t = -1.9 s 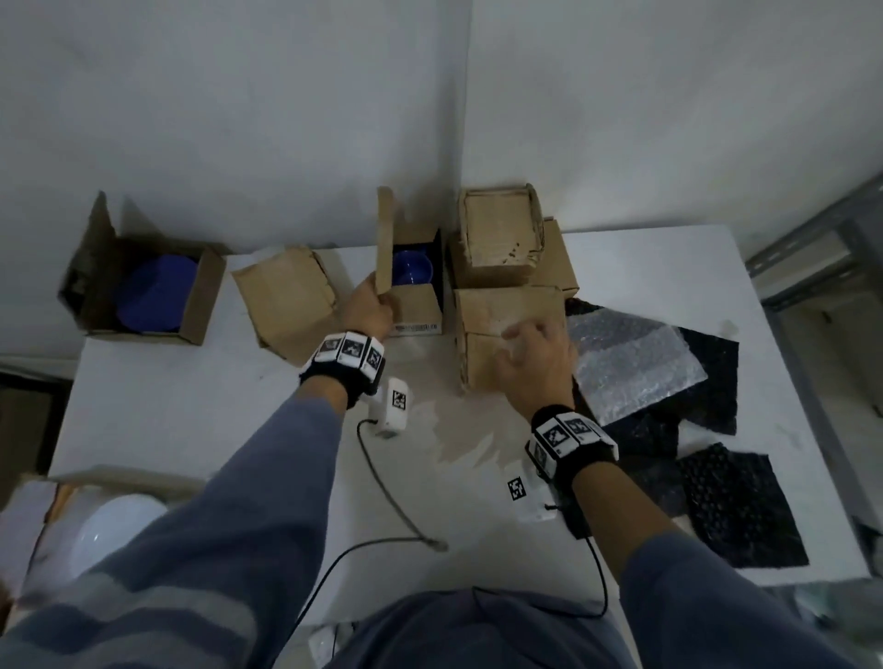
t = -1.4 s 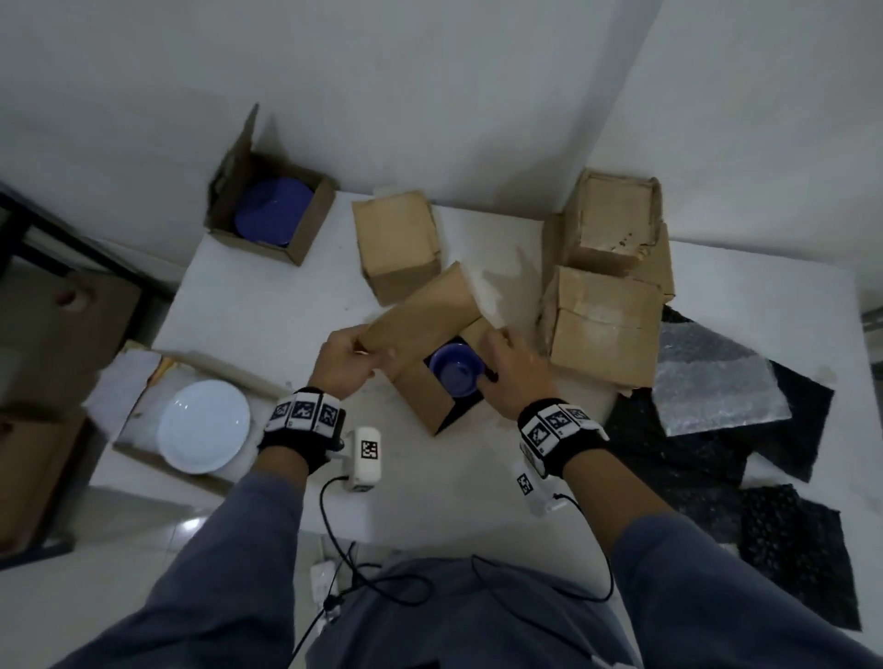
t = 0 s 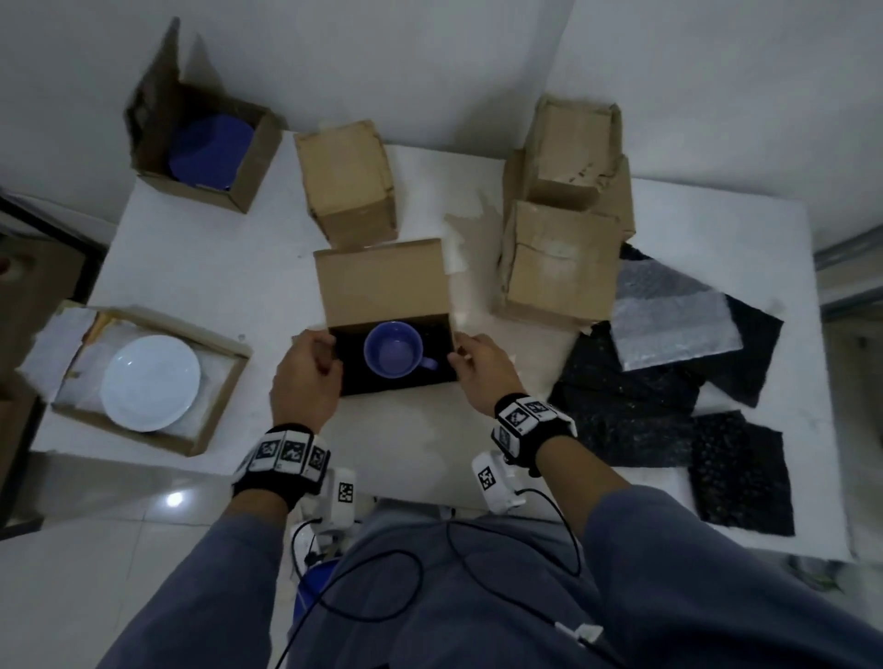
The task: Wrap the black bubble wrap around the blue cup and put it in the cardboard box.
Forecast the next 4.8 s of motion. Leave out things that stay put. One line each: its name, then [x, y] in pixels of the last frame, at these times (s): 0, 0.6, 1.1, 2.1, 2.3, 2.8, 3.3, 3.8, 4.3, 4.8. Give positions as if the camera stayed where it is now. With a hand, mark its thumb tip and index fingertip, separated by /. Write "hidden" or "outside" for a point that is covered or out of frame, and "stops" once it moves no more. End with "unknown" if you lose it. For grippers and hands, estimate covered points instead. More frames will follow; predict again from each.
oblong cardboard box with barcode: [389, 331] [368, 286] stops
black bubble wrap sheet: [741, 472] [727, 462] [746, 409] [680, 352] [625, 358] [423, 366] [376, 348] [397, 350] stops
left hand: [334, 360]/[331, 345] [622, 416]/[637, 411] [700, 418]/[703, 375] [653, 298]/[665, 294] [548, 301]/[566, 310] [341, 367]/[331, 338] [301, 338]/[295, 298] [369, 385]/[366, 335] [372, 391]/[363, 349] [385, 379]/[377, 330]
right hand: [453, 355]/[454, 343] [728, 432]/[748, 414] [751, 405]/[762, 406] [713, 344]/[712, 339] [665, 326]/[675, 333] [484, 313]/[488, 322] [451, 305]/[442, 278] [434, 375]/[433, 330] [426, 373]/[425, 329] [431, 361]/[429, 335]

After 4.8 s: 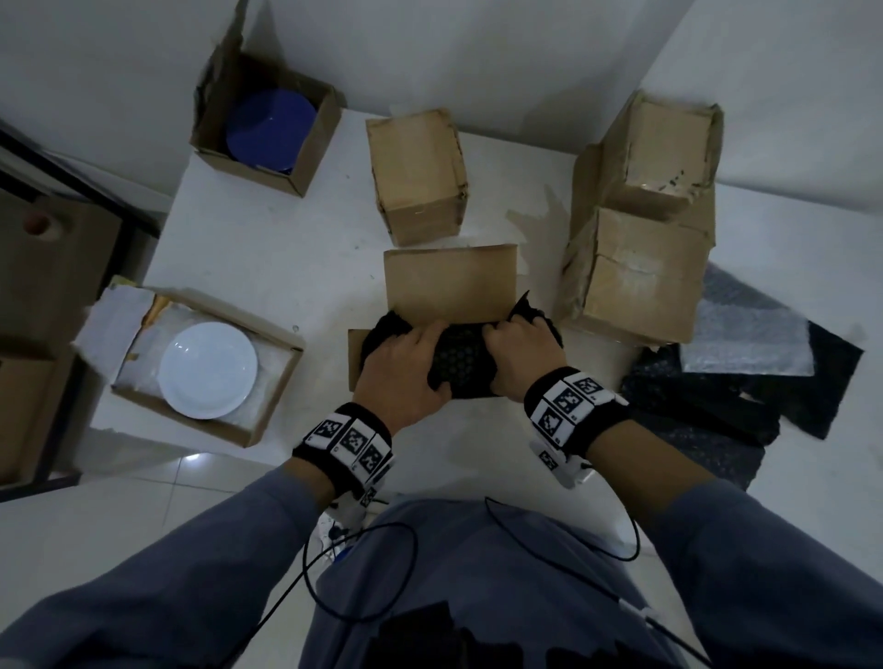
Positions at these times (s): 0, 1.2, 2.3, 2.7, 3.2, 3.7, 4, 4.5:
left hand: [449, 387]/[442, 336] [461, 385]/[440, 332] [462, 374]/[443, 339] [438, 350]/[430, 350] [434, 348]/[434, 349] [420, 358]/[430, 354] [437, 349]/[427, 342] [425, 346]/[429, 350]
right hand: [495, 371]/[494, 343] [456, 376]/[466, 352] [434, 359]/[457, 346] [451, 344]/[489, 336] [455, 349]/[494, 335] [455, 351]/[480, 345] [440, 346]/[492, 334] [467, 343]/[479, 347]

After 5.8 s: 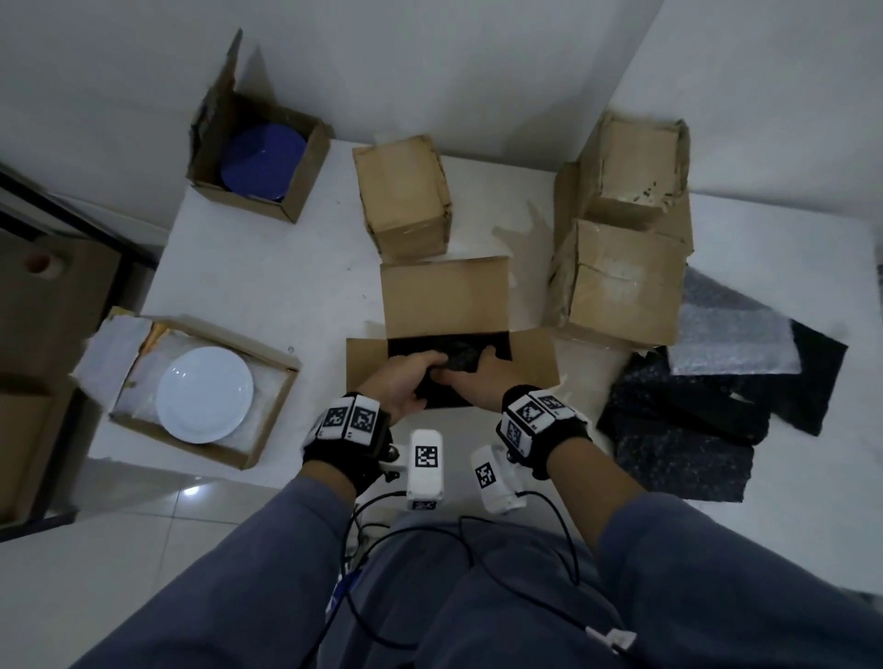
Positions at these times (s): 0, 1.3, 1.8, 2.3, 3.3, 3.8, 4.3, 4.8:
oblong cardboard box with barcode: [448, 331] [452, 363] [449, 366] [457, 393] [466, 399] [463, 388] [457, 370] [447, 354]
black bubble wrap sheet: [450, 359] [458, 423] [458, 423] [458, 423] [458, 423] [458, 423] hidden hidden
left hand: [446, 358]/[443, 361] [370, 378]/[350, 342] [400, 365]/[383, 327] [400, 371]/[398, 341] [451, 360]/[440, 358] [439, 396]/[431, 376] [425, 407]/[423, 379] [453, 404]/[436, 332]
right hand: [433, 372]/[491, 350] [532, 377]/[541, 341] [506, 372]/[500, 342] [486, 368]/[525, 296] [502, 356]/[495, 342] [490, 388]/[500, 361] [489, 397]/[498, 372] [451, 414]/[454, 336]

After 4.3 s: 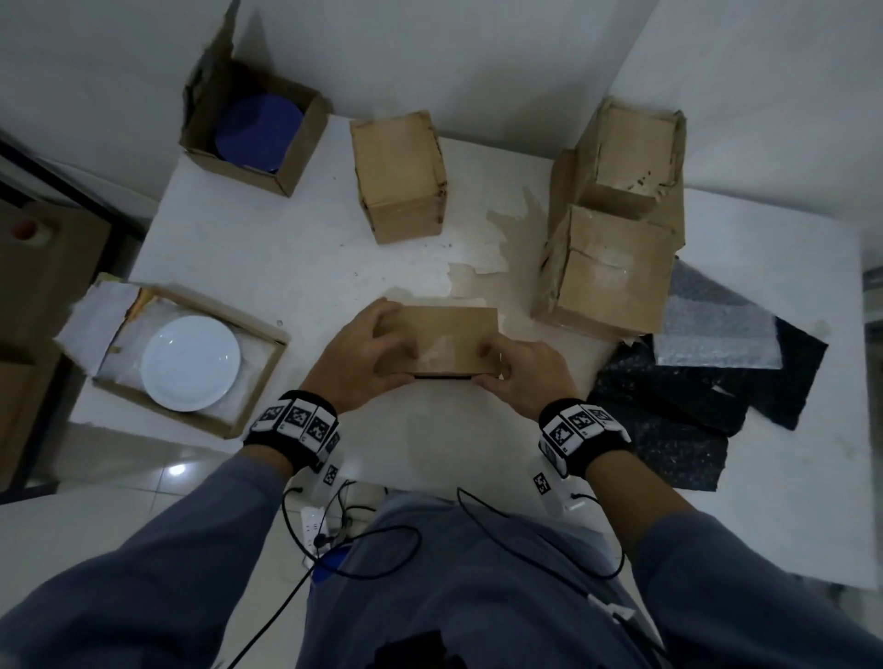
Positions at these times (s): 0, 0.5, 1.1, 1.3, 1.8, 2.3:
oblong cardboard box with barcode: [441, 341] [435, 338] [435, 343] [438, 339] [493, 224] [539, 191]
left hand: [411, 383]/[410, 356] [440, 383]/[426, 311] [435, 372]/[433, 311] [438, 372]/[433, 306] [508, 267]/[460, 216] [533, 279]/[542, 207]
right hand: [475, 377]/[485, 353] [436, 392]/[444, 316] [427, 372]/[447, 314] [429, 372]/[448, 310] [539, 265]/[555, 225] [568, 276]/[600, 249]

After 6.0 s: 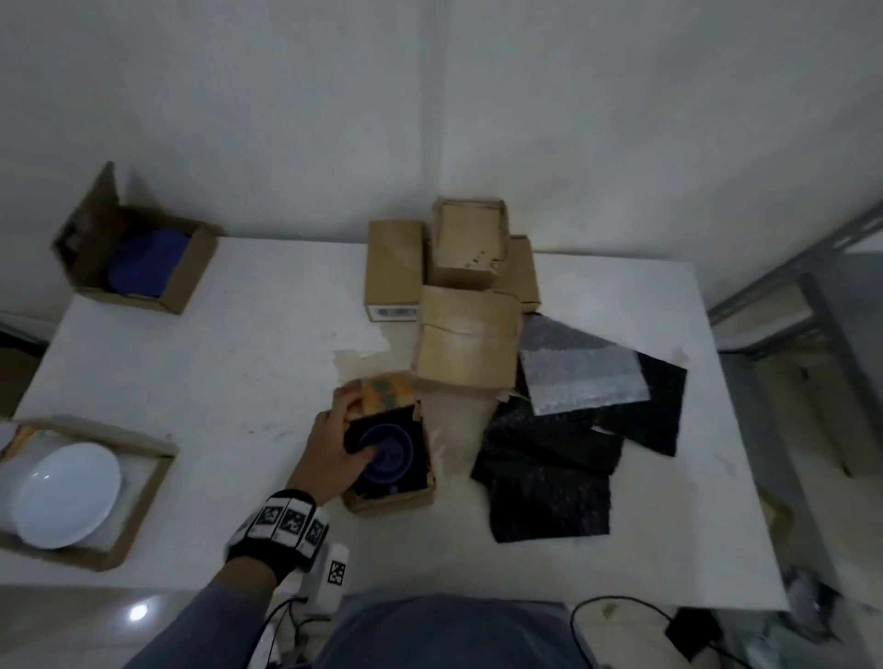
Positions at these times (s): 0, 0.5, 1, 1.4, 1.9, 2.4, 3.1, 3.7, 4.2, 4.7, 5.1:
small cardboard box with orange printed flap: hidden [374, 429] [355, 390] stops
black bubble wrap sheet: [546, 472] [551, 475] [605, 495] [563, 410] [455, 482] [416, 480] [348, 472] [362, 452] [364, 446] stops

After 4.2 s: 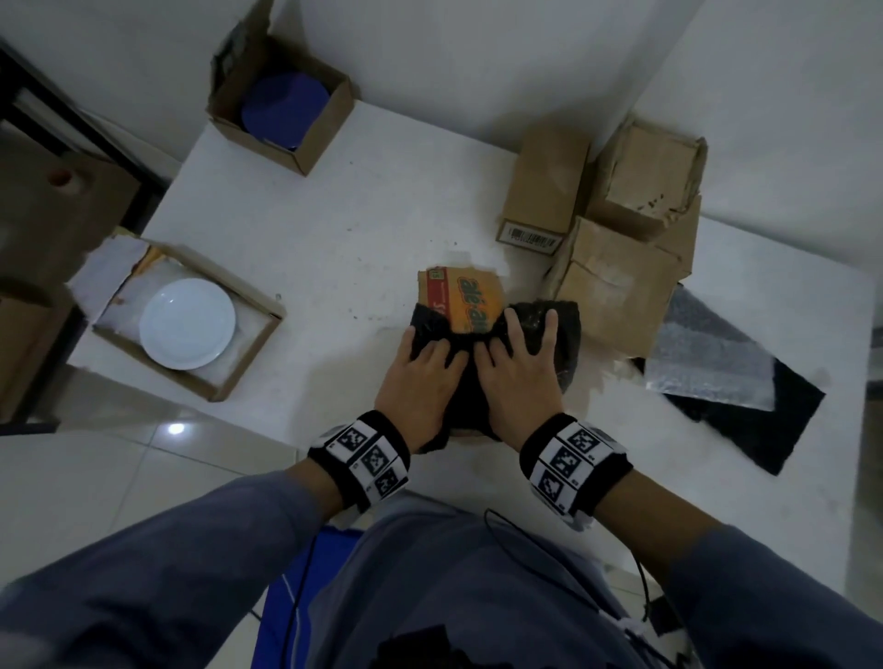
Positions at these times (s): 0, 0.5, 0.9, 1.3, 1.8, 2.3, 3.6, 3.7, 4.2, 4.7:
small cardboard box with orange printed flap: [461, 303] [461, 303] [461, 303] [461, 303] [489, 316] [506, 325] [442, 334] [449, 331] [452, 328] [452, 324]
black bubble wrap sheet: [476, 370] [477, 366] [475, 365] [469, 367] [455, 368] [460, 373] [403, 325] [403, 323] stops
square taped cardboard box: [614, 287] [614, 287] [614, 287] [614, 287] [614, 287] [623, 305] [612, 299] stops
left hand: [438, 408]/[454, 358] [443, 400]/[458, 373] [450, 382]/[465, 353] [439, 395]/[460, 366] [433, 393]/[446, 388] [456, 406]/[458, 356] [410, 344]/[409, 306] [412, 345]/[409, 306] [415, 346]/[414, 307] [406, 352]/[403, 307]
right hand: [491, 401]/[490, 350] [500, 409]/[502, 389] [479, 380]/[481, 362] [483, 385]/[483, 371] [481, 398]/[504, 401] [497, 381]/[486, 373] [429, 355]/[427, 338] [428, 354]/[425, 335] [434, 348]/[436, 344] [413, 346]/[433, 350]

